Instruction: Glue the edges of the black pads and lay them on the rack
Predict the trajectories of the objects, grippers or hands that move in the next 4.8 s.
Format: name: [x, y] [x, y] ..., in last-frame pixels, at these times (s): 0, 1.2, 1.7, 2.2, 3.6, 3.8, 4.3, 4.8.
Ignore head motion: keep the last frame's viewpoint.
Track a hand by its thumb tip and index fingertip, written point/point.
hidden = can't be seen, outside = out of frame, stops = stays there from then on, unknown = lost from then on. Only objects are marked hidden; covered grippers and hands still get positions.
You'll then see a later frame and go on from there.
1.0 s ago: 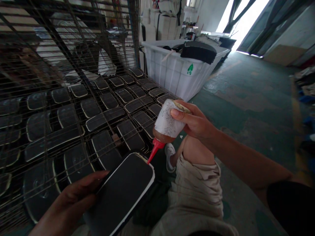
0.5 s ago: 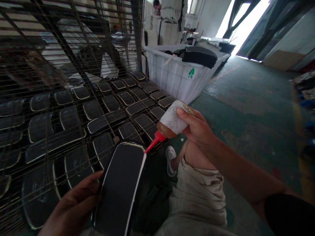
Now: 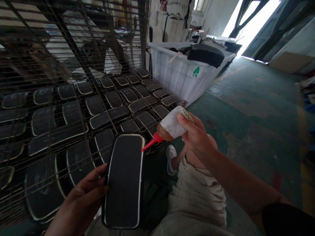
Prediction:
glue bottle with red nozzle: [172, 125] [163, 157] [168, 142] [165, 154] [147, 179] [143, 179] [166, 160] [175, 136]
black pad with white edging: [124, 180] [112, 169] [109, 163] [110, 162] [124, 153] [126, 152] [135, 167] [128, 173]
left hand: [115, 184]/[111, 166] [100, 174]/[99, 158] [100, 177]/[93, 165] [101, 174]/[90, 169] unknown
right hand: [176, 114]/[175, 117] [166, 150]/[163, 137] [175, 133]/[174, 127] [171, 147]/[168, 137] [158, 161]/[148, 159] [154, 160]/[144, 160] [162, 144]/[157, 145] [173, 121]/[169, 125]

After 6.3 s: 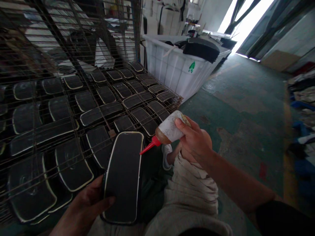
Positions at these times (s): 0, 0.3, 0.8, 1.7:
glue bottle with red nozzle: [170, 129] [168, 138] [164, 152] [158, 160]
black pad with white edging: [123, 177] [123, 177] [120, 177] [110, 164]
right hand: [175, 119]/[173, 120] [171, 128]/[168, 128] [168, 145]/[166, 135] [164, 143]/[160, 144]

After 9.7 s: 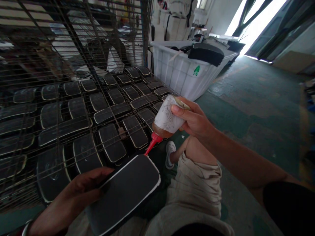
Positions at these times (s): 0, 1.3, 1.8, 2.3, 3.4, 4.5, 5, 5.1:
glue bottle with red nozzle: [167, 119] [169, 120] [162, 135] [158, 150] [164, 136] [162, 136] [156, 160] [146, 168]
black pad with white edging: [125, 193] [120, 178] [121, 175] [118, 172] hidden [98, 153] [111, 144] [113, 145]
left hand: [111, 187]/[115, 174] [113, 179]/[110, 166] [113, 175]/[112, 162] [112, 172]/[109, 159] unknown
right hand: [169, 106]/[168, 108] [173, 110]/[174, 114] [164, 125]/[166, 126] [160, 143]/[159, 133] [170, 128]/[170, 121] [167, 126]/[162, 128] [162, 147]/[155, 148] [155, 153]/[147, 153]

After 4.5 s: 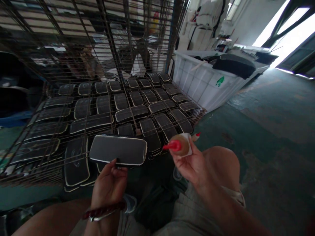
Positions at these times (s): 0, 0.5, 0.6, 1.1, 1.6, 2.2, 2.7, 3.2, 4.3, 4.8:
glue bottle with red nozzle: [182, 145] [172, 169] [162, 176] [176, 165] [179, 155] [199, 120] [198, 124] [194, 133] [186, 160] [187, 163]
black pad with white edging: [118, 150] [130, 143] [132, 145] [145, 154] [152, 165] [144, 179] hidden hidden [139, 168] [134, 163]
left hand: [119, 163]/[113, 158] [134, 151]/[130, 152] unknown
right hand: [188, 135]/[182, 137] [180, 157]/[171, 155] [173, 162]/[163, 159] [180, 150]/[170, 150] [175, 142]/[170, 143] [207, 110]/[200, 112] [205, 114]/[200, 119] [201, 124]/[197, 127] [194, 154]/[188, 142] [195, 159]/[190, 145]

